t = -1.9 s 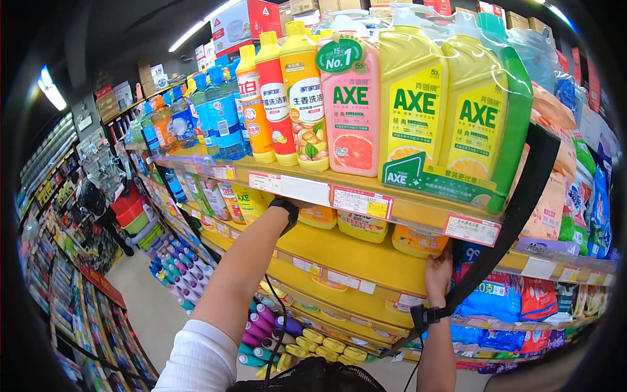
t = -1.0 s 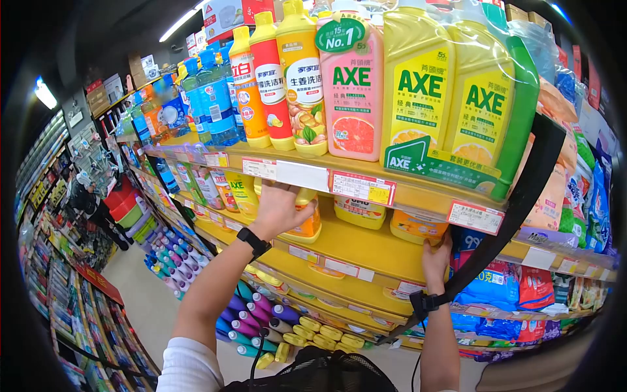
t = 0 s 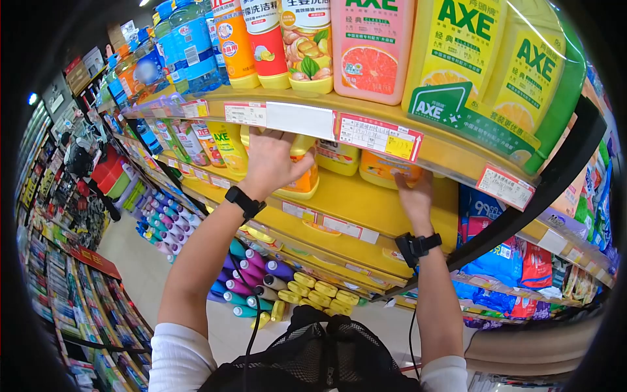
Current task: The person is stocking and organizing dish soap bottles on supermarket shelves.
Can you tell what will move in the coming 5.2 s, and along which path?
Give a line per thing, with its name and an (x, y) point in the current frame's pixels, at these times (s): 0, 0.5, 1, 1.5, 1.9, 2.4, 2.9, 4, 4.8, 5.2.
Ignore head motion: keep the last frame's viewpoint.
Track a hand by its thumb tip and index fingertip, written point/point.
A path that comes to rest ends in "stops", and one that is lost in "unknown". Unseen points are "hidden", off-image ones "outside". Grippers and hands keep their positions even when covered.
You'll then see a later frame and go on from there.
yellow dish soap jug with orange label: (297, 174) (298, 174) (367, 192) (415, 183) (410, 180) (428, 187) stops
yellow OMO dish soap jug: (338, 158) (323, 155) (306, 150) stops
yellow dish soap jug with orange label: (389, 170) (363, 164) stops
left hand: (310, 151)/(303, 125) (313, 149)/(307, 124) (398, 174)/(393, 144) (480, 191)/(480, 174) (478, 178)/(476, 166) (324, 199)/(317, 178) (289, 193)/(287, 182) stops
right hand: (394, 172)/(415, 160) (378, 180)/(401, 159) (399, 214)/(421, 191) (433, 208)/(459, 192) (430, 199)/(453, 183) (431, 213)/(456, 197) (442, 214)/(454, 200) stops

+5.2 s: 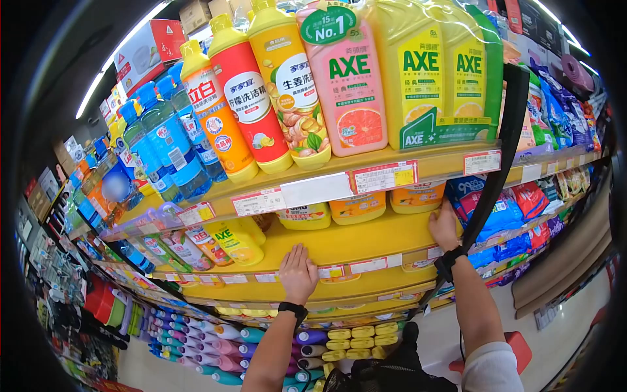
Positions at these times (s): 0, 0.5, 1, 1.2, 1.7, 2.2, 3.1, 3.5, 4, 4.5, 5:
yellow dish soap jug with orange label: (416, 198) (416, 198) (416, 198) (416, 198) (416, 198) (416, 198) (416, 198) (416, 198) (411, 195) (373, 202) (355, 203)
yellow OMO dish soap jug: (304, 216) (304, 216) (304, 216) (304, 216) (310, 215) (310, 216) (303, 228) (305, 232) (304, 232) (306, 233) (311, 231)
yellow dish soap jug with orange label: (358, 208) (358, 208) (358, 208) (358, 208) (358, 208) (358, 208) (358, 208) (358, 208) (358, 208) (330, 211) (321, 211)
left hand: (308, 261)/(304, 250) (308, 261)/(304, 250) (309, 220)/(299, 203) (312, 203)/(304, 185) (313, 190)/(303, 172) (303, 178)/(306, 165) (317, 218)/(309, 186) (318, 225)/(299, 186) (320, 225)/(296, 185) stops
right hand: (435, 214)/(442, 194) (435, 214)/(442, 195) (434, 214)/(441, 195) (434, 215)/(442, 195) (434, 215)/(441, 196) (434, 213)/(442, 195) (434, 214)/(442, 195) (431, 214)/(440, 194) (414, 202)/(426, 184) (381, 212)/(389, 189) (367, 218)/(378, 187)

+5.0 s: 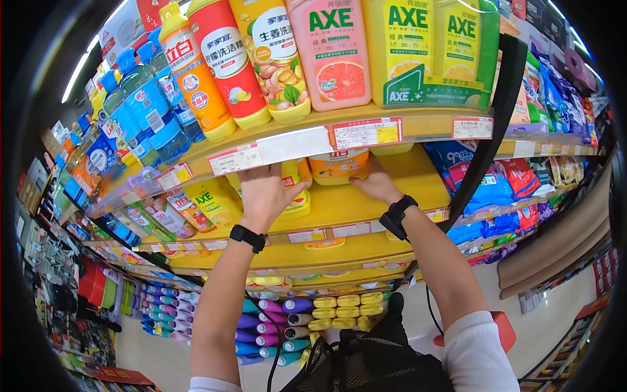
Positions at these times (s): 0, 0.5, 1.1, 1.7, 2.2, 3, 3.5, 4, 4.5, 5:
yellow OMO dish soap jug: (291, 192) (347, 184) (394, 170) (386, 165) (396, 161) stops
yellow dish soap jug with orange label: (304, 172) (283, 179) stops
left hand: (304, 184)/(279, 145) (369, 179)/(349, 141) (447, 165)/(439, 135) (440, 138)/(433, 127) (427, 174)/(416, 149) (294, 222)/(283, 211) stops
right hand: (351, 181)/(364, 150) (373, 210)/(389, 174) (416, 178)/(428, 164) (405, 170)/(423, 151) (407, 181)/(421, 159) (417, 183)/(430, 161) stops

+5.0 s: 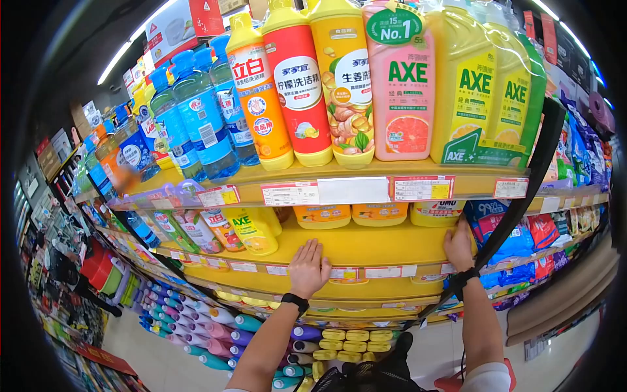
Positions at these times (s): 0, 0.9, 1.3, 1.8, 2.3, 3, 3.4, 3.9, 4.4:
yellow OMO dish soap jug: (436, 213) (436, 213) (436, 213) (436, 213) (436, 213) (436, 213) (430, 211) (384, 210) (385, 213)
yellow dish soap jug with orange label: (322, 216) (322, 216) (322, 216) (330, 216) (329, 217) (331, 232) (330, 232) (332, 231) (343, 234)
left hand: (324, 258)/(319, 245) (348, 192)/(347, 178) (349, 189)/(347, 177) (337, 185)/(334, 169) (341, 188)/(338, 168) (349, 215)/(334, 182) (347, 214)/(333, 183) (349, 213)/(334, 183) (360, 217)/(346, 185)
right hand: (449, 234)/(461, 213) (451, 232)/(458, 221) (451, 230)/(459, 218) (452, 231)/(460, 215) (452, 231)/(460, 216) (448, 227)/(457, 211) (433, 213)/(447, 196) (390, 221)/(408, 192) (400, 241)/(415, 212)

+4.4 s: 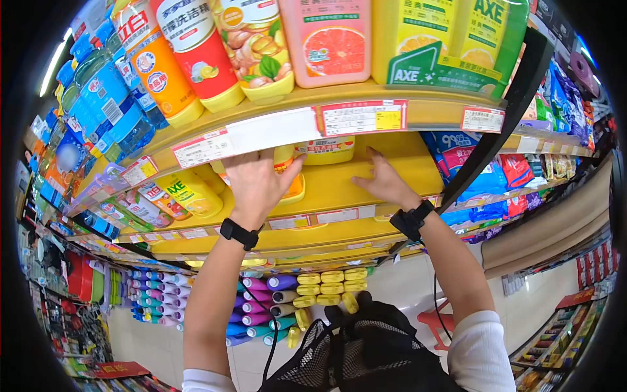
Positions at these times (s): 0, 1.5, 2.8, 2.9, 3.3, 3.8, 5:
yellow dish soap jug with orange label: (285, 180) (398, 144) stops
left hand: (298, 159)/(274, 125) (395, 171)/(381, 143) (303, 203)/(294, 193) (303, 203)/(294, 193) (303, 203)/(294, 194) (304, 203)/(294, 194) (274, 144)/(266, 125)
right hand: (353, 180)/(369, 146) (400, 162)/(412, 140) stops

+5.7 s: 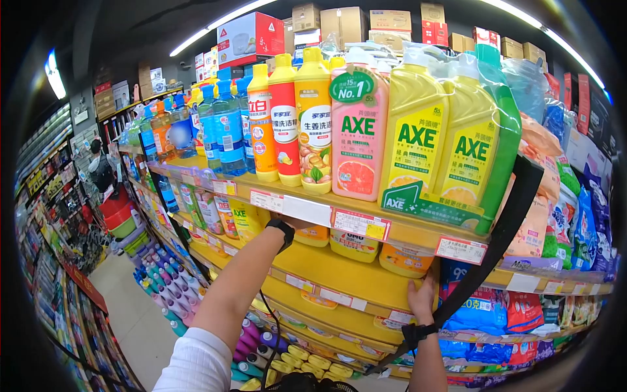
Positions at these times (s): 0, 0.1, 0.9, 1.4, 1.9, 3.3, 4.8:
yellow dish soap jug with orange label: (312, 234) (311, 234) (307, 239) (301, 245) (301, 245) (357, 261) (422, 265)
yellow dish soap jug with orange label: (406, 261) (406, 261) (406, 261) (406, 261) (395, 253) (375, 250) (375, 250)
left hand: (327, 217)/(324, 202) (327, 216)/(324, 202) (326, 224)/(323, 200) (311, 245)/(310, 207) (311, 244)/(311, 207) (367, 262)/(366, 225) (417, 265)/(422, 244)
right hand: (412, 283)/(428, 267) (412, 282)/(428, 266) (412, 282)/(429, 267) (411, 277)/(431, 259) (402, 267)/(422, 250) (379, 283)/(400, 262) (413, 278)/(433, 266)

